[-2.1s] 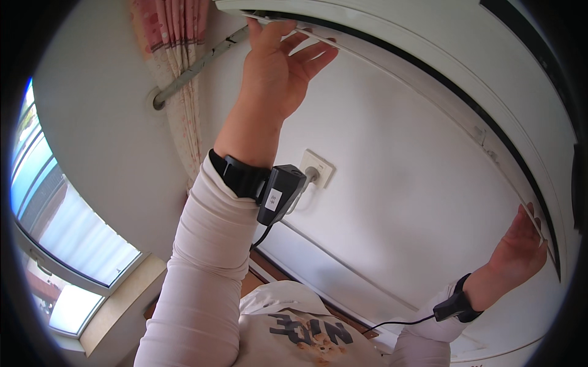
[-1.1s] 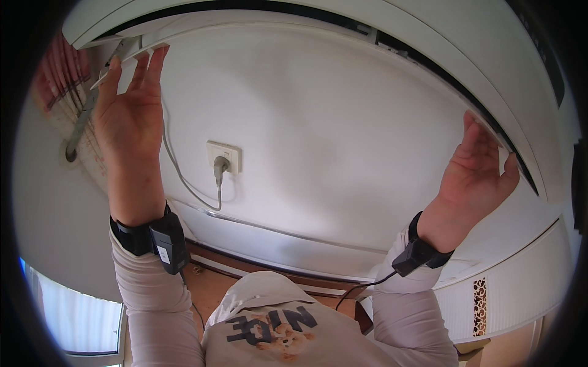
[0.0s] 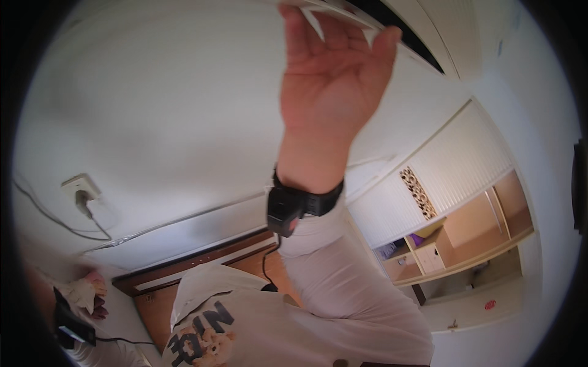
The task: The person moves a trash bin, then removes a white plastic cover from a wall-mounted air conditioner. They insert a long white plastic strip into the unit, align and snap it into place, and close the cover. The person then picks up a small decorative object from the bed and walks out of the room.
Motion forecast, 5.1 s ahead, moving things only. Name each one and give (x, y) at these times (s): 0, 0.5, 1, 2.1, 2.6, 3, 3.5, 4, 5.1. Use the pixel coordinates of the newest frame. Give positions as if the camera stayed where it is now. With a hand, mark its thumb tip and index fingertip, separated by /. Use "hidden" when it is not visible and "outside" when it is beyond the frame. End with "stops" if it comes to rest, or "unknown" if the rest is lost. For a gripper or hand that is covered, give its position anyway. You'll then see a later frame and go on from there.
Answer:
right hand: (396, 41)/(358, 13) outside unknown

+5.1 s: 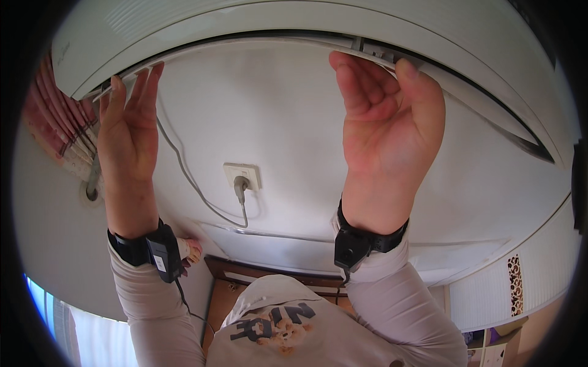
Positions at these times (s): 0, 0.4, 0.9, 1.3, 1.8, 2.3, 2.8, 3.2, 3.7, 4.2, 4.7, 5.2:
long white plastic louver strip: (326, 43) (325, 43) (333, 38) (334, 44) (286, 35) (271, 14) (259, 25) (269, 19) (245, 16) (271, 18) (389, 28) (353, 21)
left hand: (115, 83)/(122, 74) (120, 82)/(120, 71) (117, 83)/(121, 71) (127, 87)/(114, 90) (129, 89)/(125, 94) (117, 81)/(119, 89) (126, 76)/(124, 92) (127, 61)/(131, 70) (120, 53)/(133, 56) (128, 72)/(120, 82) (145, 78)/(152, 75) (169, 59)/(181, 61)
right hand: (402, 65)/(391, 60) (412, 66)/(384, 63) (412, 56)/(383, 44) (414, 62)/(388, 61) (447, 66)/(409, 66) (408, 25)/(366, 37) (298, 12)/(267, 23) (281, 13)/(278, 25) (167, 42)/(197, 44) (232, 28)/(251, 44) (442, 103)/(433, 77) (434, 84)/(414, 68)

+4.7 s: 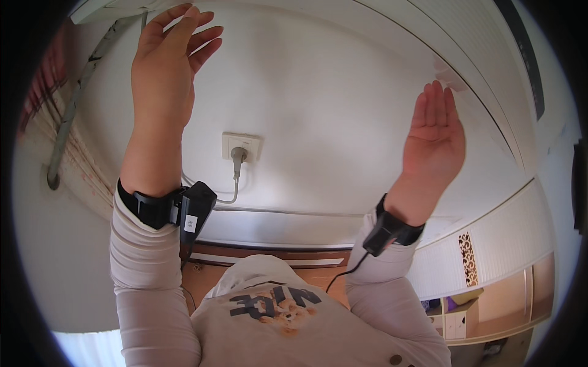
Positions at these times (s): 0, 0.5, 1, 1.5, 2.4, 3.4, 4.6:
long white plastic louver strip: (427, 50) (407, 37) (391, 4) outside outside (467, 2) (482, 95)
left hand: (190, 14)/(189, 15) (223, 2)/(225, 10) (245, 129)/(262, 111) (230, 94)/(239, 88) (236, 5)/(233, 22) (177, 291)/(181, 290) (178, 277)/(180, 276)
right hand: (455, 113)/(447, 93) (458, 104)/(442, 86) (421, 72)/(391, 50) (424, 67)/(392, 60) (461, 165)/(445, 153) (450, 96)/(436, 75) (445, 232)/(438, 236)

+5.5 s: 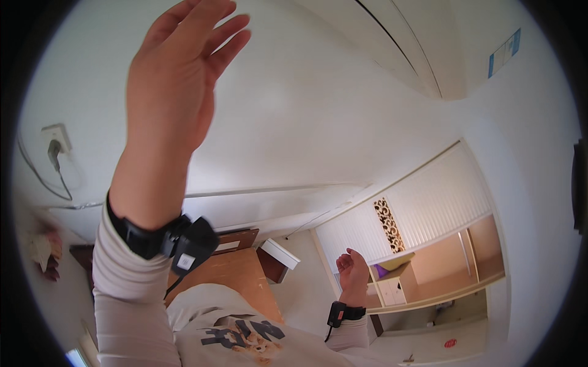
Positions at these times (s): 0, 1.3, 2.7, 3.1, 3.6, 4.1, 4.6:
long white plastic louver strip: (354, 23) outside outside outside outside outside outside
left hand: (199, 2)/outside outside outside outside outside outside unknown
right hand: (353, 253)/(349, 251) (316, 227)/(312, 226) (299, 238)/(295, 238) (299, 239)/(300, 244) (296, 239)/(298, 244) (294, 239)/(291, 239) (293, 239)/(289, 240)

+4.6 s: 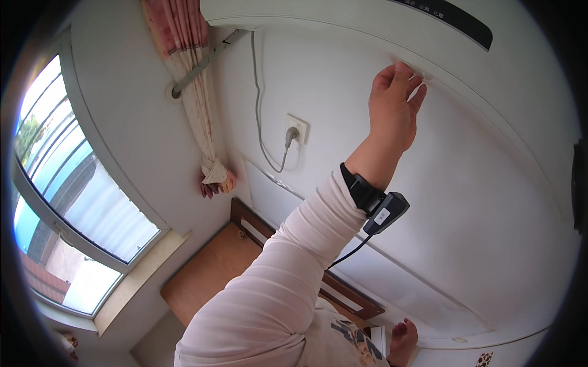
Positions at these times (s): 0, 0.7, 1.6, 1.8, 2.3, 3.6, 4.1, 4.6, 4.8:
long white plastic louver strip: (432, 80) (438, 86) (442, 89) (445, 91) (471, 105) (446, 93) (446, 93) hidden hidden
left hand: (396, 62)/(403, 67) (391, 62)/(397, 65) (390, 59)/(401, 60) (385, 58)/(400, 60) (371, 52)/(386, 54) (333, 231)/(325, 231) (190, 328)/(191, 327) (176, 324)/(176, 324) (166, 334)/(167, 337)
right hand: (411, 323)/(408, 322) (407, 326)/(406, 325) (408, 321)/(406, 320) (407, 321)/(405, 320) (399, 324)/(396, 322) (403, 304)/(400, 306) (381, 305)/(382, 303) (316, 288)/(317, 286) (289, 288)/(292, 287)

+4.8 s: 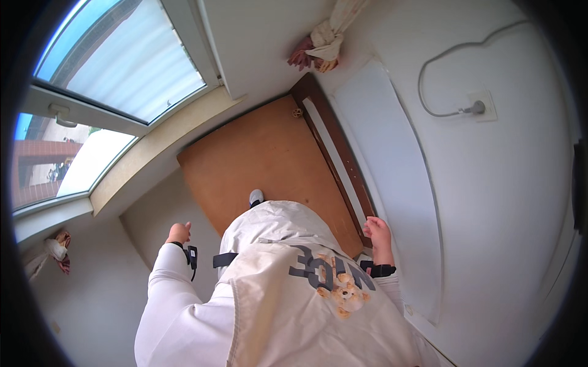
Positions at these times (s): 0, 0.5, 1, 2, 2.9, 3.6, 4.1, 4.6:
small woven wooden ornament: (298, 113) (298, 113) (298, 113) (303, 119) (290, 120) (221, 204) (210, 307) (254, 319)
left hand: (190, 227)/(189, 231) (204, 229)/(203, 228) (268, 321)/(266, 324) (321, 330)/(323, 331) (350, 276)/(352, 276) (370, 255)/(371, 254) (364, 230)/(366, 224) (399, 257)/(400, 254)
right hand: (369, 221)/(368, 219) (358, 157)/(360, 153) (316, 114)/(318, 113) (309, 125)/(310, 123) (289, 116)/(292, 118) (216, 215)/(218, 209) (211, 313)/(210, 309) (257, 320)/(254, 320)

